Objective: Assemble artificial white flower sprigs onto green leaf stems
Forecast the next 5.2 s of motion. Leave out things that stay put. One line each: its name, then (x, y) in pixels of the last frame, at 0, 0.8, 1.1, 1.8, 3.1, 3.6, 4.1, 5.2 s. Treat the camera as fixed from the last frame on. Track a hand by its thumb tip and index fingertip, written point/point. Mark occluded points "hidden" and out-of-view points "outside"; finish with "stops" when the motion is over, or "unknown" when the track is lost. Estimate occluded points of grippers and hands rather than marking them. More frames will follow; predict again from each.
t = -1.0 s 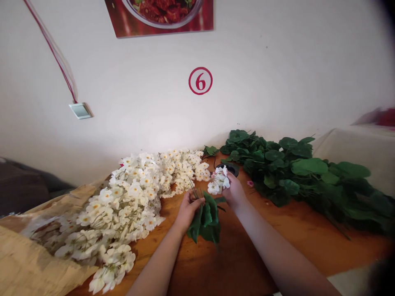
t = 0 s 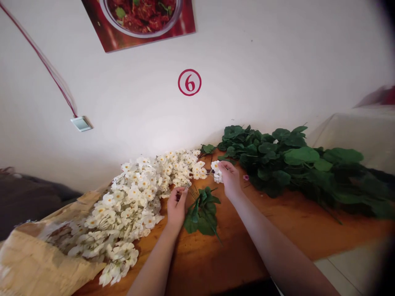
white flower sprig: (217, 172) (191, 164) (182, 171) (185, 178) (183, 171) (182, 170) (173, 172) (178, 166)
left hand: (187, 192)/(185, 190) (180, 163)/(180, 164) (170, 166)/(169, 167) (168, 179)/(173, 181) (167, 171)/(169, 168) (174, 172)/(177, 172) (171, 172)/(170, 168) (169, 167)/(170, 165)
right hand: (220, 164)/(219, 166) (197, 142)/(192, 150) (183, 164)/(180, 151) (182, 171)/(176, 168) (185, 170)/(183, 169) (183, 165)/(181, 171) (192, 152)/(186, 172) (198, 151)/(192, 151)

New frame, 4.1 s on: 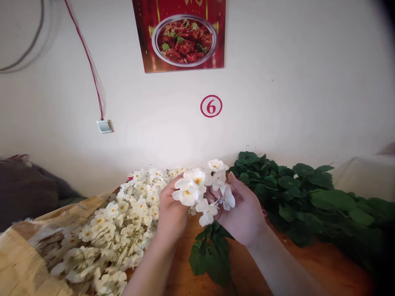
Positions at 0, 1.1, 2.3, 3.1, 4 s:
white flower sprig: (204, 192) (209, 186) (210, 190) (220, 200) (222, 198)
left hand: (202, 191)/(200, 186) (200, 185)/(198, 183) (203, 194)/(207, 196) (218, 205)/(225, 197) (211, 206)/(219, 205)
right hand: (229, 173)/(222, 195) (236, 173)/(225, 171) (234, 178)/(217, 182) (225, 173)/(221, 179) (229, 174)/(231, 182)

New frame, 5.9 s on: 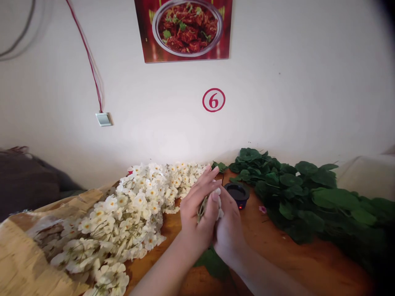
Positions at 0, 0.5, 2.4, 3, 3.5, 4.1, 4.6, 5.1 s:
green leaf stem: (211, 258) (211, 258) (211, 258) (211, 258) (211, 258) (220, 241) (204, 244) (207, 251)
white flower sprig: (211, 206) (198, 201) (201, 194) (206, 194) (250, 169) (237, 171) (236, 179) (233, 183)
left hand: (216, 196)/(224, 183) (206, 185)/(206, 198) (198, 182)/(210, 188) (205, 184)/(217, 177) (189, 194)/(184, 193) (209, 212)/(209, 218) (199, 210)/(200, 213) (209, 221)/(207, 213)
right hand: (213, 188)/(206, 188) (212, 198)/(196, 195) (196, 190)/(184, 188) (209, 181)/(202, 194) (259, 156)/(269, 181) (242, 161)/(257, 181) (235, 172)/(241, 183) (233, 179)/(237, 186)

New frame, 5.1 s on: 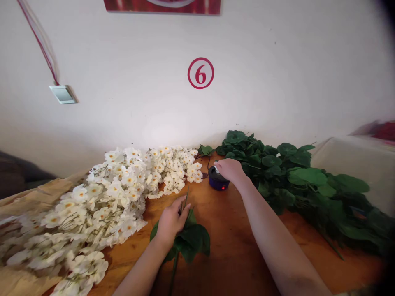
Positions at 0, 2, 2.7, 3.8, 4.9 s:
green leaf stem: (184, 237) (164, 246) (180, 260) (182, 264) (182, 263)
white flower sprig: (217, 167) (208, 167) (212, 191) stops
left hand: (190, 206)/(188, 197) (178, 197)/(177, 201) (197, 218)/(198, 216) (200, 223)/(202, 222) (198, 221)/(201, 223)
right hand: (216, 163)/(220, 169) (206, 160)/(218, 172) (210, 183)/(211, 192) (208, 186)/(212, 195) (210, 186)/(214, 194)

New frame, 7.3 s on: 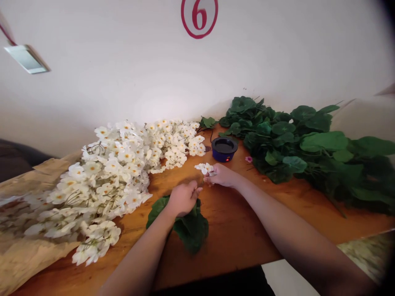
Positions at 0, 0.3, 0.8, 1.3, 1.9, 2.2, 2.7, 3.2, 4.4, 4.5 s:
green leaf stem: (187, 225) (187, 225) (187, 225) (187, 223) (185, 208) (181, 209) (176, 195) (178, 198) (180, 202) (182, 203)
white flower sprig: (205, 169) (204, 170) (203, 171) (203, 171) (208, 161) (206, 163) (207, 160) (205, 163) (188, 156) (193, 155)
left hand: (201, 189)/(196, 193) (200, 189)/(196, 192) (200, 189)/(197, 192) (199, 189)/(195, 193) (192, 188)/(186, 173) (189, 189)/(179, 196) (174, 178)/(175, 183) (180, 180)/(178, 186) (186, 185)/(182, 187) (186, 185)/(182, 187)
right hand: (204, 181)/(207, 182) (204, 181)/(208, 181) (204, 182)/(209, 184) (203, 183)/(208, 184) (203, 166)/(207, 170) (201, 167)/(204, 171) (202, 166)/(203, 170) (202, 168)/(204, 171) (191, 147)/(194, 149) (197, 145)/(200, 146)

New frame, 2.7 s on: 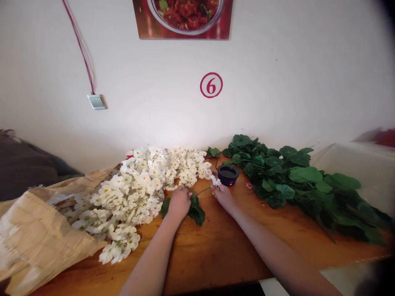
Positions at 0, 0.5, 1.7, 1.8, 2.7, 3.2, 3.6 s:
green leaf stem: (189, 209) (191, 211) (193, 215) (194, 216) (195, 214) stops
white flower sprig: (215, 181) (215, 183) (202, 176) (206, 175) (211, 176) (205, 178) (203, 180)
left hand: (189, 194)/(189, 198) (194, 195)/(191, 201) (199, 200)/(195, 202) (199, 200)/(194, 203) (197, 198)/(194, 197) (203, 194)/(201, 194) (202, 192)/(201, 196)
right hand: (211, 185)/(212, 190) (212, 186)/(213, 190) (205, 169)/(207, 170) (210, 167)/(211, 169) (215, 179)/(215, 178) (209, 183)/(209, 184) (209, 185)/(208, 186)

